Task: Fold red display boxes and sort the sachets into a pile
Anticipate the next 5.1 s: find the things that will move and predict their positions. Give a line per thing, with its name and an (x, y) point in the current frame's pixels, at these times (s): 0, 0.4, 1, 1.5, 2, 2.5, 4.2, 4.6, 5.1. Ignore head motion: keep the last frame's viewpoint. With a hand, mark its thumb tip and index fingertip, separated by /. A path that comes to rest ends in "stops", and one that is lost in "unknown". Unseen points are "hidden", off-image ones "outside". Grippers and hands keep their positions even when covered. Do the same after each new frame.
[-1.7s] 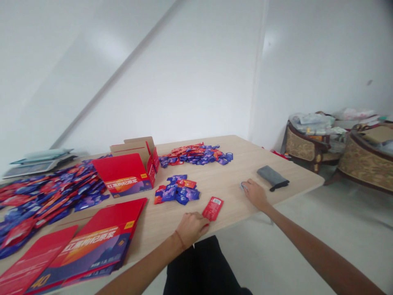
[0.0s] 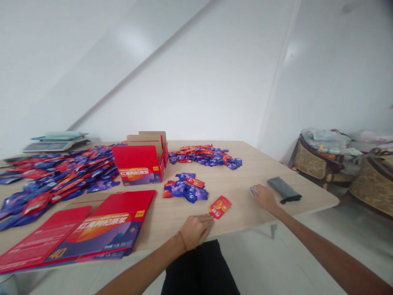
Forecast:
small grey wiping cloth: (253, 191) (214, 203) (224, 198) (210, 210) (223, 200) (248, 188) (255, 190) stops
left hand: (210, 228)/(217, 225) (210, 228)/(218, 225) (209, 228)/(217, 226) (209, 228)/(217, 227) (210, 228)/(217, 224) (210, 227)/(217, 223) (231, 199)/(234, 198) (226, 182)/(230, 184) (211, 176)/(209, 177)
right hand: (254, 190)/(250, 190) (218, 208)/(214, 208) (226, 200)/(225, 202) (212, 214)/(212, 216) (225, 201)/(223, 203) (249, 190)/(248, 192) (258, 192)/(255, 192) stops

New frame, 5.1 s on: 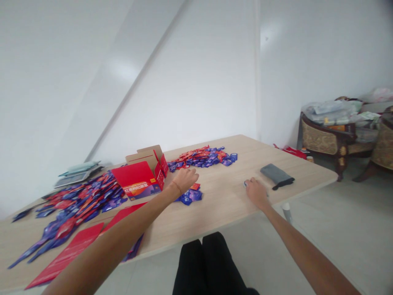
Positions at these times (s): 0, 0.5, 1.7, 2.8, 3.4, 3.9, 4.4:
left hand: (194, 179)/(194, 180) (188, 173)/(187, 174) unknown

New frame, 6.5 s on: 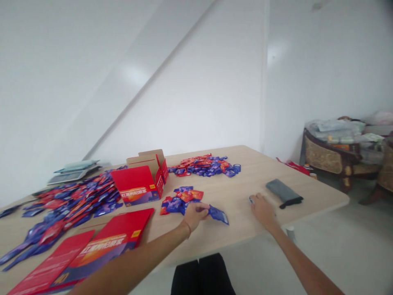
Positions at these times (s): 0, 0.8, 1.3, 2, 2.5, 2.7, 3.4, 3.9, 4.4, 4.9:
blue-purple sachet: hidden (222, 223) (220, 223) (217, 225) (214, 230) (219, 220) (220, 223) (221, 225) (218, 225) (222, 218)
small grey wiping cloth: (252, 200) (252, 200) (241, 202) (228, 214) (215, 221) (217, 222) (238, 205) (246, 204) stops
right hand: (254, 204)/(252, 200) (254, 202)/(252, 199) (240, 203)/(237, 201) (230, 217)/(231, 220) (217, 225)/(217, 227) (217, 228)/(219, 230) (240, 208)/(237, 209) (249, 208)/(244, 205) stops

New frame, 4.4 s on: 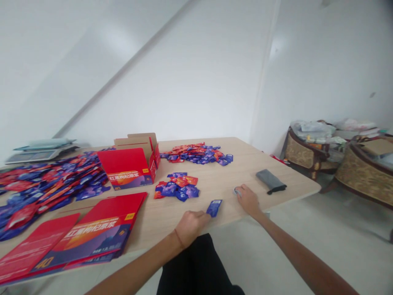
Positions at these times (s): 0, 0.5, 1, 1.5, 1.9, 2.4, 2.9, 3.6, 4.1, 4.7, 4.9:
blue-purple sachet: (214, 207) (217, 202) (217, 201) (215, 199) (212, 204) (218, 197) (211, 205) (217, 201) (217, 197) (217, 206) (219, 211)
small grey wiping cloth: (237, 191) (238, 190) (237, 190) (209, 204) (220, 196) (205, 203) (213, 198) (242, 185) stops
left hand: (207, 219)/(209, 221) (204, 208)/(207, 208) (204, 217)/(210, 217) (204, 217)/(210, 217) (203, 217)/(210, 217) (203, 217)/(210, 217) (203, 217)/(210, 217) (205, 216)/(209, 215) (229, 204)/(227, 202) (237, 231)/(238, 217) (233, 229)/(237, 226)
right hand: (239, 194)/(236, 191) (239, 193)/(236, 191) (240, 192)/(236, 190) (211, 206)/(210, 208) (222, 198)/(221, 200) (209, 205)/(207, 206) (215, 201)/(215, 203) (243, 186)/(240, 186) (245, 188)/(242, 186) stops

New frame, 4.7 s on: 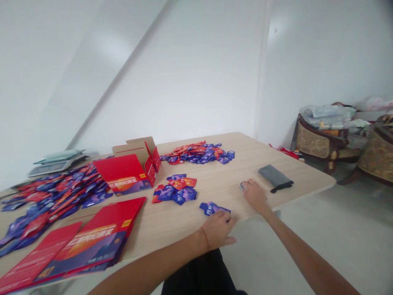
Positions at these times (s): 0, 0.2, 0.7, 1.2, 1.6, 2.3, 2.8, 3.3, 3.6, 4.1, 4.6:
blue-purple sachet: (214, 210) (215, 215) hidden hidden hidden (171, 189) stops
left hand: (235, 236)/(236, 220) (231, 234)/(235, 231) (200, 199)/(202, 200) (174, 175)/(179, 176) (176, 185)/(180, 185) (198, 234)/(203, 224) (195, 229)/(206, 221) stops

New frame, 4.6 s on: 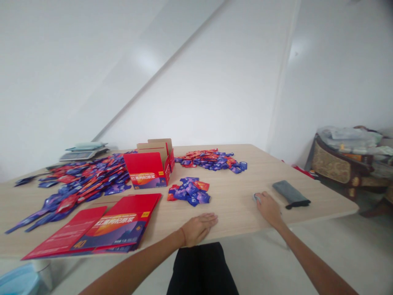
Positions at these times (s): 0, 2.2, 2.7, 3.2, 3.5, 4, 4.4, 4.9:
red sachet: hidden (190, 165) (199, 175) (215, 195) (223, 214) (226, 217) (223, 213) (224, 210)
small grey wiping cloth: (257, 197) (258, 201) (256, 200) (256, 198) (257, 197) (256, 198) (253, 196) (219, 216)
left hand: (210, 231)/(220, 222) (189, 165)/(186, 165) unknown
right hand: (259, 200)/(257, 197) (259, 205)/(256, 199) (259, 202)/(255, 198) (260, 201)/(256, 197) (259, 199)/(256, 197) (256, 199)/(257, 194) (251, 197)/(248, 196) (225, 223)/(217, 220)

